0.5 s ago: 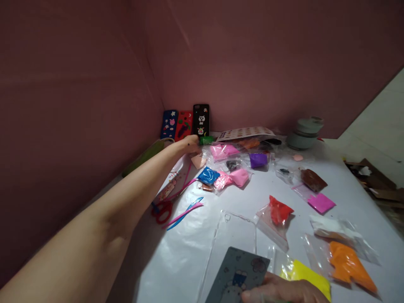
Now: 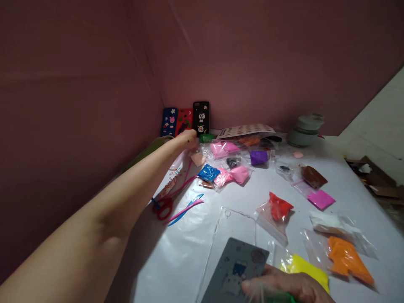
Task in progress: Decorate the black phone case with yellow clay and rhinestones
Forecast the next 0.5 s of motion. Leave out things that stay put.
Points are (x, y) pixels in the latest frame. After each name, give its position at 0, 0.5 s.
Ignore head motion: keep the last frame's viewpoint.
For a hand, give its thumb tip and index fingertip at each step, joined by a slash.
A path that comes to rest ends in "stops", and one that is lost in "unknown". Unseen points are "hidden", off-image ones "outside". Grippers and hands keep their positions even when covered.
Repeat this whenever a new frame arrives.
left hand: (202, 142)/(199, 139) (224, 277)/(215, 289)

